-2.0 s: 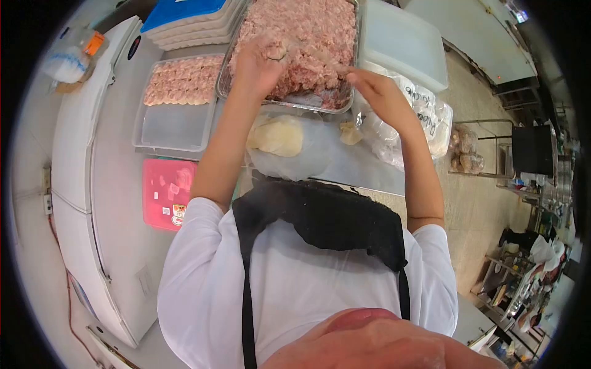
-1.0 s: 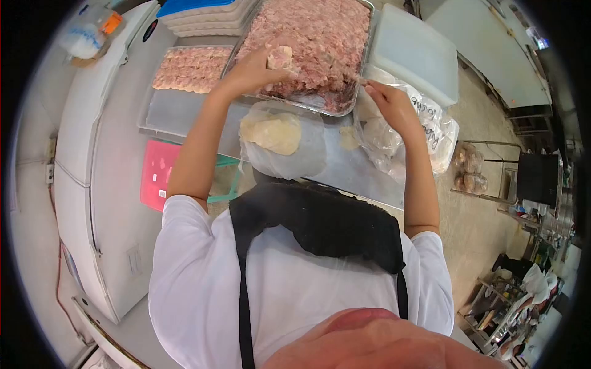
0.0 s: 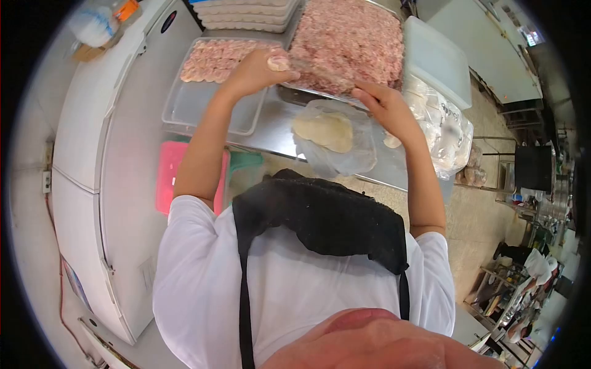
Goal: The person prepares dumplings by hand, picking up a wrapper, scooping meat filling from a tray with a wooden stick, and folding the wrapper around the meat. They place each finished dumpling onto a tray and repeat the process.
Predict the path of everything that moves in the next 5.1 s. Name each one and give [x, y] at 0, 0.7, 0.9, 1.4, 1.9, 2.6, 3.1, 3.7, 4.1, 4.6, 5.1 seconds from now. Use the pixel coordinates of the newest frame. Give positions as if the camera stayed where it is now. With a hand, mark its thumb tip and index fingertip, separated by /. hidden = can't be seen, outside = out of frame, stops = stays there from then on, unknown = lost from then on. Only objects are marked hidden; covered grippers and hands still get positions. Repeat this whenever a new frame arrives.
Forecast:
wooden filling stick: [328, 77] [351, 97] [345, 96] [410, 88] [399, 105] [388, 108] [366, 65] [345, 92] [339, 59] [355, 54] [382, 72]
dumpling wrapper with meat filling: [279, 63] [257, 92] stops
dumpling wrapper with meat filling: hidden hidden hidden hidden hidden [311, 90] [319, 54] [284, 41] [310, 53] [339, 53] [352, 56]
left hand: [294, 75]/[286, 52] [258, 98]/[253, 83] [252, 97]/[249, 83] [244, 89]/[246, 78] [341, 136]/[342, 128] [301, 76]/[308, 72] [302, 36]/[319, 38] [252, 28]/[278, 28] [278, 33]/[305, 31] [314, 26]/[338, 31] [323, 32]/[347, 36]
right hand: [357, 93]/[356, 84] [362, 129]/[363, 124] [356, 124]/[358, 120] [423, 90]/[436, 95] [415, 101]/[421, 105] [397, 113]/[405, 119] [372, 74]/[367, 85] [350, 93]/[364, 99] [350, 69]/[347, 84] [380, 80]/[379, 69] [406, 90]/[404, 79]

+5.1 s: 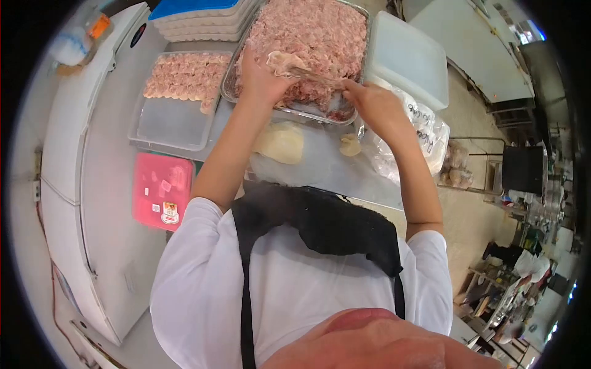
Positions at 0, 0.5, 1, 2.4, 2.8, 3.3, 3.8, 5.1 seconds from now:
wooden filling stick: [319, 77] [353, 80] [324, 78] [243, 99] [301, 100] [357, 68] [360, 94] [296, 71]
dumpling wrapper with meat filling: [285, 64] [314, 69] [290, 66] [180, 110] [198, 106] stops
dumpling wrapper with meat filling: hidden hidden hidden hidden hidden hidden [283, 137] [255, 76]
left hand: [251, 43]/[284, 42] [328, 79]/[322, 41] [305, 78]/[291, 56] [183, 119]/[177, 105] [202, 111]/[193, 90] [262, 140]/[264, 123] [278, 135]/[277, 130] [234, 60]/[255, 57]
right hand: [347, 94]/[346, 82] [379, 100]/[373, 101] [353, 96]/[351, 82] [258, 129]/[270, 113] [316, 137]/[318, 136] [373, 72]/[378, 75] [378, 98]/[381, 102] [298, 86]/[304, 83]

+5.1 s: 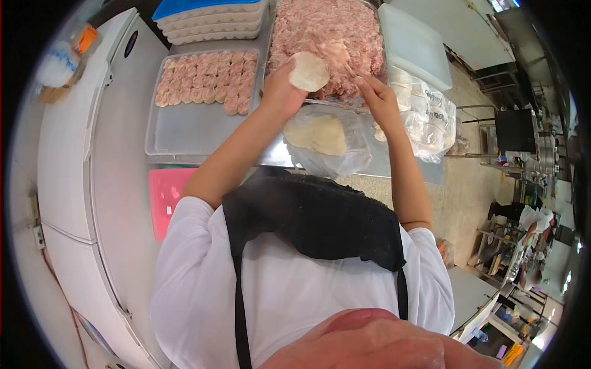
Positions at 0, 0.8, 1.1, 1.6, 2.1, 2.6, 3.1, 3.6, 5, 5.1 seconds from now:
wooden filling stick: [349, 68] [360, 74] [391, 72] [374, 77] [388, 71] [359, 81] [321, 87] [230, 95] [364, 93] [362, 104]
dumpling wrapper with meat filling: [308, 72] [333, 65] [357, 59] [339, 68] [341, 66] [330, 70] [296, 78] [201, 95] [220, 109] [220, 109]
left hand: [287, 55]/[304, 54] [319, 35]/[330, 30] [371, 73]/[359, 43] [361, 85]/[342, 69] [360, 81]/[335, 52] [350, 84]/[328, 61] [319, 97]/[310, 64] [213, 113]/[204, 83] [301, 121]/[301, 105] [326, 134]/[327, 119]
right hand: [356, 83]/[354, 79] [390, 93]/[387, 83] [413, 90]/[404, 95] [395, 86]/[390, 74] [414, 90]/[406, 83] [387, 95]/[382, 84] [358, 107]/[352, 96] [270, 110]/[268, 91] [376, 96]/[378, 96] [374, 114]/[378, 114]

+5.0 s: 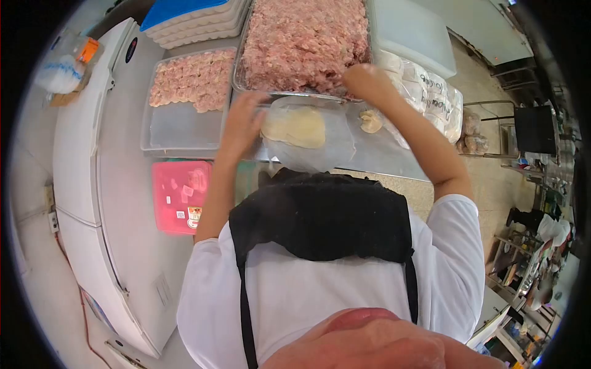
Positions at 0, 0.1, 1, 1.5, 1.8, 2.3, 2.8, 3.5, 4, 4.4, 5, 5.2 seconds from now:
wooden filling stick: [340, 79] [336, 91] [347, 81] [312, 61] [295, 59] [326, 61] [324, 59] [338, 70] [345, 67] [250, 75] [194, 85] [259, 78]
dumpling wrapper with meat filling: hidden hidden [255, 97] [246, 72] [273, 50] [282, 58] [297, 55] [303, 64] [292, 53] [223, 75] [142, 113] [170, 114]
left hand: [264, 114]/[262, 98] [294, 126]/[294, 110] [244, 87]/[247, 80] [233, 65]/[242, 57] [238, 32]/[270, 28] [249, 45]/[275, 33] [272, 26]/[294, 22] [316, 71]/[305, 50] [309, 69]/[299, 37] [236, 91]/[229, 62] [154, 121]/[151, 98] [173, 121]/[167, 109]
right hand: [353, 82]/[356, 82] [350, 102]/[355, 101] [365, 78]/[375, 81] [321, 68]/[325, 73] [306, 73]/[310, 63] [353, 77]/[354, 69] [366, 77]/[362, 65] [370, 80]/[361, 73] [378, 80]/[376, 75] [292, 82]/[295, 69] [213, 104]/[220, 91] [275, 103]/[278, 98]

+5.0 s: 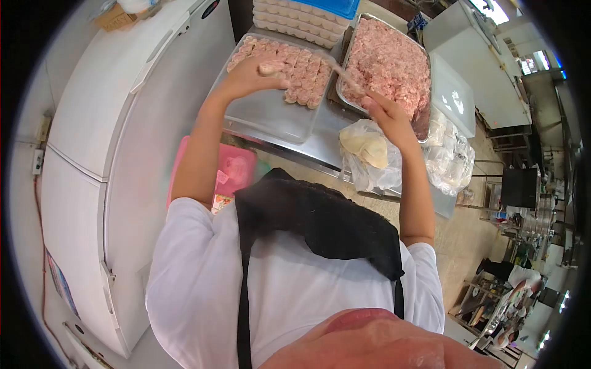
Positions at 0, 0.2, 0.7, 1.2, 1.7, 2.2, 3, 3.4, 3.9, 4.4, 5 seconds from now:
wooden filling stick: [347, 77] [387, 100] [413, 123] [422, 123] [415, 135] [402, 123] [399, 96] [439, 107] [427, 110] [433, 112] [385, 97]
dumpling wrapper with meat filling: [269, 68] [261, 88] [283, 90] stops
dumpling wrapper with meat filling: hidden hidden hidden hidden [379, 140] [346, 88] [388, 80] [407, 79] [417, 102] [414, 102] [337, 88]
left hand: [285, 84]/[279, 61] [263, 96]/[258, 81] [289, 97]/[280, 74] [384, 156]/[390, 144] [379, 132]/[376, 133] [337, 76]/[340, 71] [368, 49]/[390, 61] [408, 61]/[406, 60] [420, 114]/[415, 92] [423, 121]/[411, 92] [351, 111]/[347, 86]
right hand: [367, 103]/[364, 95] [398, 125]/[392, 121] [424, 139]/[418, 137] [430, 125]/[430, 126] [427, 138]/[427, 139] [410, 128]/[412, 133] [417, 121]/[417, 119] [451, 121]/[447, 115] [447, 127]/[442, 119] [445, 131]/[441, 125] [411, 114]/[409, 106]

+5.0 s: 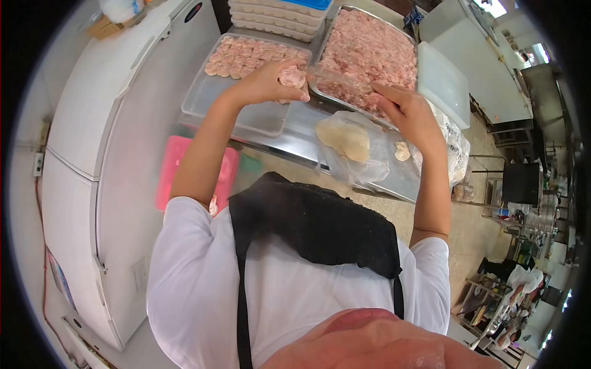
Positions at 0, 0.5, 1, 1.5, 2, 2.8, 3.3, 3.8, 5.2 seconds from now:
wooden filling stick: [344, 81] [352, 97] [391, 108] [399, 114] [402, 123] [384, 71] [393, 84] [399, 123] [415, 98]
dumpling wrapper with meat filling: [293, 77] [220, 85] [241, 85] stops
dumpling wrapper with meat filling: hidden hidden hidden hidden [364, 139] [373, 64] [364, 66] [358, 68] [385, 88]
left hand: [307, 99]/[307, 75] [226, 95]/[223, 78] [245, 84]/[236, 62] [330, 112]/[336, 95] [366, 138]/[361, 136] [355, 45]/[372, 50] [345, 38]/[368, 49] [367, 79]/[361, 59] [398, 102]/[388, 76]
right hand: [373, 96]/[373, 89] [369, 124]/[372, 115] [403, 133]/[402, 128] [415, 124]/[416, 124] [413, 126]/[416, 128] [390, 89]/[385, 93] [419, 109]/[419, 98] [413, 127]/[417, 132] [432, 119]/[427, 112]

